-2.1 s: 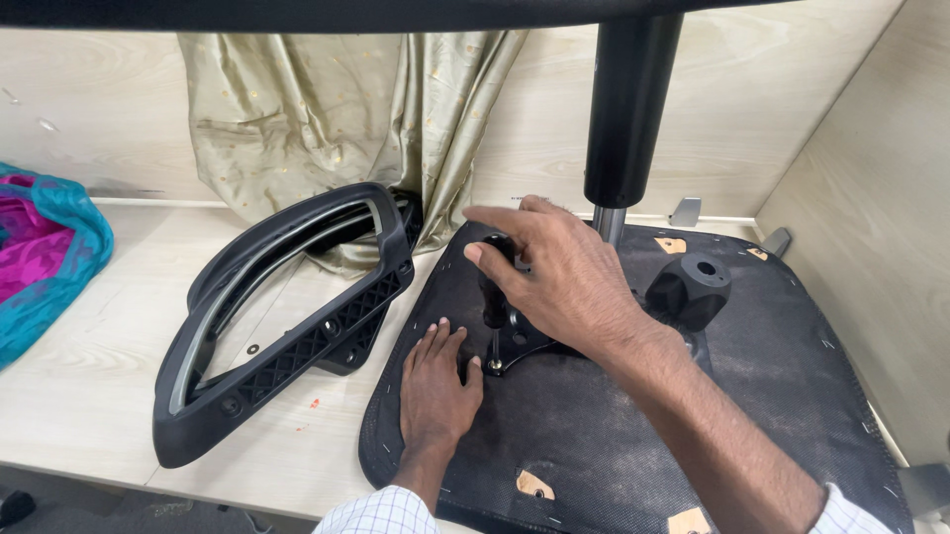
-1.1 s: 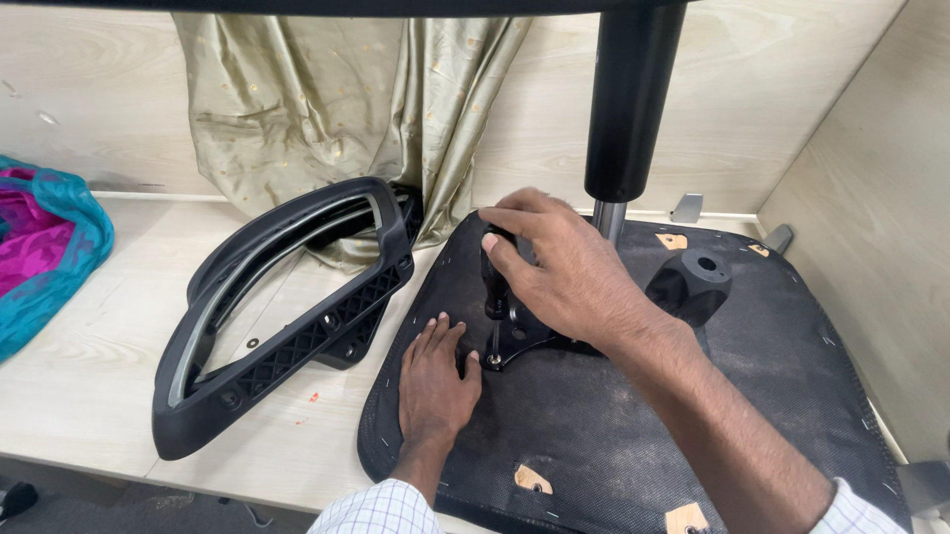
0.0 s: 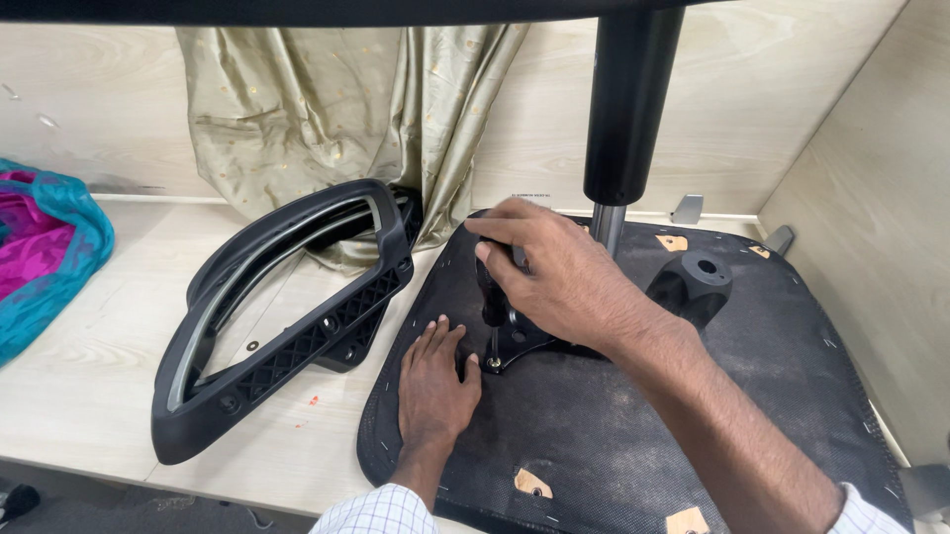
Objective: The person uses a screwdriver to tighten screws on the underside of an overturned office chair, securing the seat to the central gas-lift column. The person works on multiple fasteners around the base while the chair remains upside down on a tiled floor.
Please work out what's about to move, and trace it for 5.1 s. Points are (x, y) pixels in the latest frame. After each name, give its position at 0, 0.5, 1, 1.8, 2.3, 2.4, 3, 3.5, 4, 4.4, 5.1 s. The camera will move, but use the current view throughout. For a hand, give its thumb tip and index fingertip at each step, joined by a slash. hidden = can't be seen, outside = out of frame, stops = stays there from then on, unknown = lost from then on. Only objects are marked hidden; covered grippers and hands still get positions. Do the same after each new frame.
black-handled screwdriver: (496, 298) (495, 297) (500, 300) (505, 302) (497, 300) (514, 294) (649, 343) (620, 354) (648, 340) (654, 330) (672, 365)
black office chair: (623, 341) (623, 341) (623, 341) (623, 341) (623, 341) (623, 341) (603, 352) (581, 378) (543, 380) (549, 368) (569, 340)
right hand: (480, 247)/(467, 227) (462, 257)/(497, 242) (450, 242)/(474, 258) (472, 208)/(482, 262) (455, 209)/(468, 258) (477, 197)/(486, 248) (582, 304)/(630, 271) (562, 213)/(596, 231) (564, 223)/(607, 215) (579, 212)/(615, 203) (575, 249)/(618, 211)

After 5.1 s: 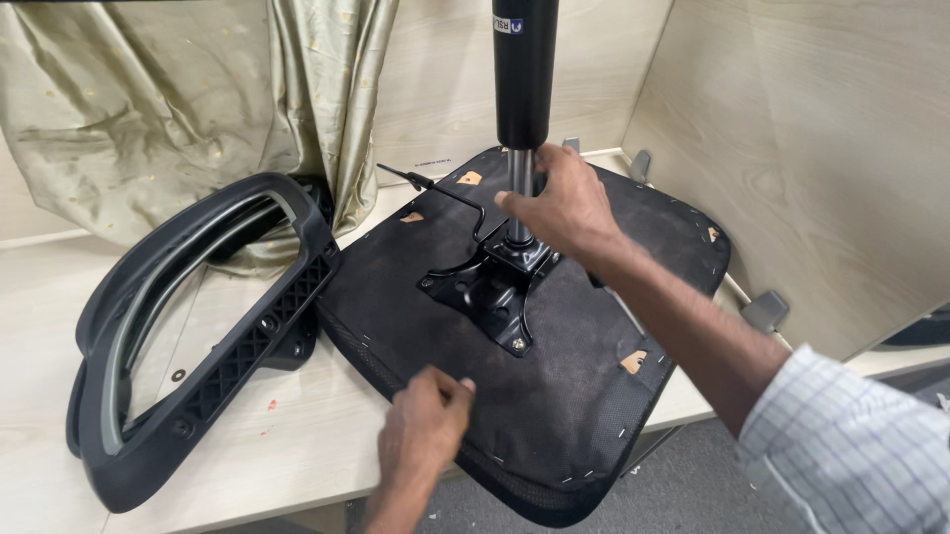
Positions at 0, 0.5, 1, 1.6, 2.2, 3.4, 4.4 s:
black-handled screwdriver: (597, 277) (438, 210) (448, 184) (582, 253) (623, 289) (631, 370) (642, 405)
black office chair: (520, 267) (517, 253) (545, 233) (528, 260) (525, 247) (538, 242) (541, 262)
left hand: (469, 387)/(456, 399) (410, 314)/(370, 292) (415, 297)/(383, 269) (412, 300)/(377, 277) (419, 294)/(380, 275) (424, 296)/(364, 264) (425, 308)/(360, 268)
right hand: (497, 195)/(526, 155) outside outside/(460, 10) (454, 216)/(470, 182) (513, 342)/(519, 314) (518, 452)/(501, 345) (547, 510)/(502, 386)

